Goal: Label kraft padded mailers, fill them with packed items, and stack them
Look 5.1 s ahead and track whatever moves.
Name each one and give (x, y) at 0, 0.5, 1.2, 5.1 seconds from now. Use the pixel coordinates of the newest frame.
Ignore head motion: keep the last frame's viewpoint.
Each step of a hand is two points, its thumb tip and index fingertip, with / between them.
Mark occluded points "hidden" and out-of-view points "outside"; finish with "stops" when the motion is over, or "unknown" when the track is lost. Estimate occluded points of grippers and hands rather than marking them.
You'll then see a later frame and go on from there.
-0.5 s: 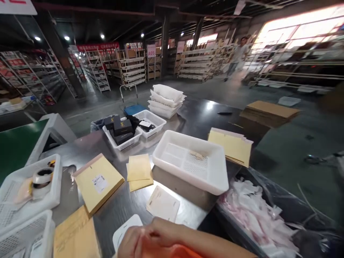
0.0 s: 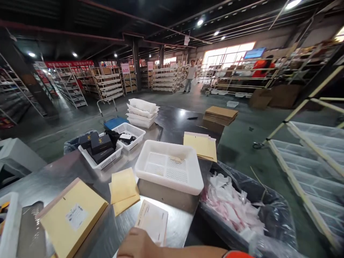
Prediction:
yellow kraft envelope: hidden outside (122, 192) (122, 192)
printed paper card: (152, 222) (152, 222) (149, 222) (144, 242)

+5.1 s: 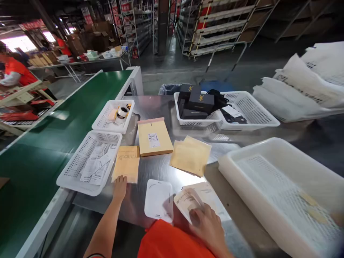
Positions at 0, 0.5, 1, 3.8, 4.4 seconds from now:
yellow kraft envelope: (126, 163) (139, 171) (146, 191) hidden (169, 202)
printed paper card: (188, 204) (183, 202) (169, 204) hidden hidden
left hand: (123, 182)/(127, 179) (144, 185)/(143, 186) (161, 205)/(163, 204) unknown
right hand: (195, 221)/(193, 215) (188, 218)/(188, 212) (179, 219)/(173, 207) (187, 214)/(180, 199) (207, 210)/(199, 204)

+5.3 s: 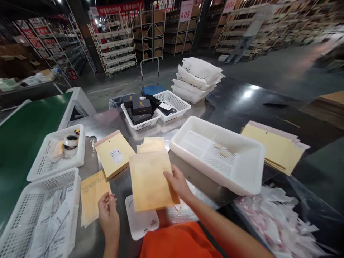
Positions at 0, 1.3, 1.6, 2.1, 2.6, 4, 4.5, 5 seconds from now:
yellow kraft envelope: (153, 180) (152, 155) stops
printed paper card: hidden (149, 209) (149, 210) (150, 207) (151, 199) (147, 195) (163, 200) (159, 199)
white rounded backing card: (142, 219) (134, 205) (135, 203) (154, 199) (155, 187) hidden hidden hidden
right hand: (160, 183)/(158, 181) (159, 198)/(162, 199) (160, 200)/(164, 202) (183, 161)/(182, 158) (219, 142)/(222, 154) (152, 209)/(150, 203) (167, 213)/(167, 208) (167, 214)/(166, 207)

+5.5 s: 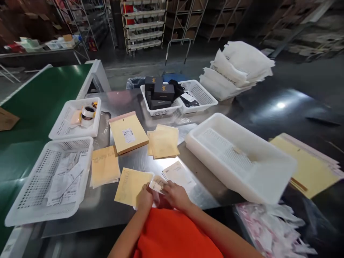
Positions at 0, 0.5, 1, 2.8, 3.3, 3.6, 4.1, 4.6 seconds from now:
yellow kraft envelope: (133, 187) (131, 191) (137, 180) (158, 176) (163, 187) (159, 174) (165, 136) (165, 136)
printed paper card: (158, 185) (154, 191) hidden hidden hidden hidden hidden hidden
left hand: (150, 190)/(151, 188) (144, 189)/(147, 191) (155, 192)/(158, 195) (160, 187)/(165, 188) (130, 183)/(137, 184) (148, 182)/(145, 180) (140, 192)/(132, 191) (136, 191)/(134, 191)

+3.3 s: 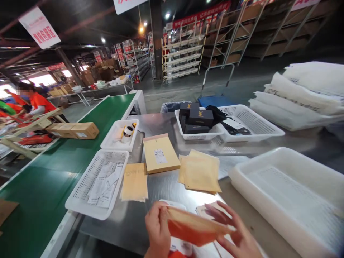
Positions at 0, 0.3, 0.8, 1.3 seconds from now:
yellow kraft envelope: (195, 226) (189, 209) (198, 165) (198, 165)
printed paper card: (212, 213) (213, 216) (213, 221) (221, 229)
white rounded backing card: (175, 212) (175, 218) (175, 222) (175, 224)
left hand: (159, 204)/(166, 209) (177, 212)/(173, 209) (165, 225)/(156, 221) (161, 222)/(158, 220)
right hand: (212, 233)/(207, 210) (207, 207)/(204, 201) (216, 216)/(224, 206) (239, 230)/(238, 233)

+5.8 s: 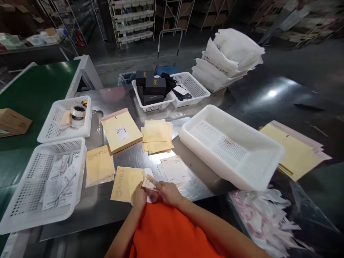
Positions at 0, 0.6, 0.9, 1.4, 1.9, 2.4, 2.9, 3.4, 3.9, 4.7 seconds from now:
yellow kraft envelope: hidden (126, 184) (129, 179) (139, 198) (140, 200) (153, 184) (152, 183) (153, 188) (158, 194) (145, 190)
printed paper card: (151, 184) (151, 175) hidden hidden hidden hidden hidden hidden hidden hidden
right hand: (160, 194)/(151, 180) (156, 183)/(151, 178) (154, 187)/(149, 169) (159, 197)/(148, 174) (159, 188)/(158, 189) (165, 175)/(161, 177) (155, 177)/(153, 177) (158, 181)/(154, 183) (158, 188)/(156, 189) (169, 183)/(168, 186)

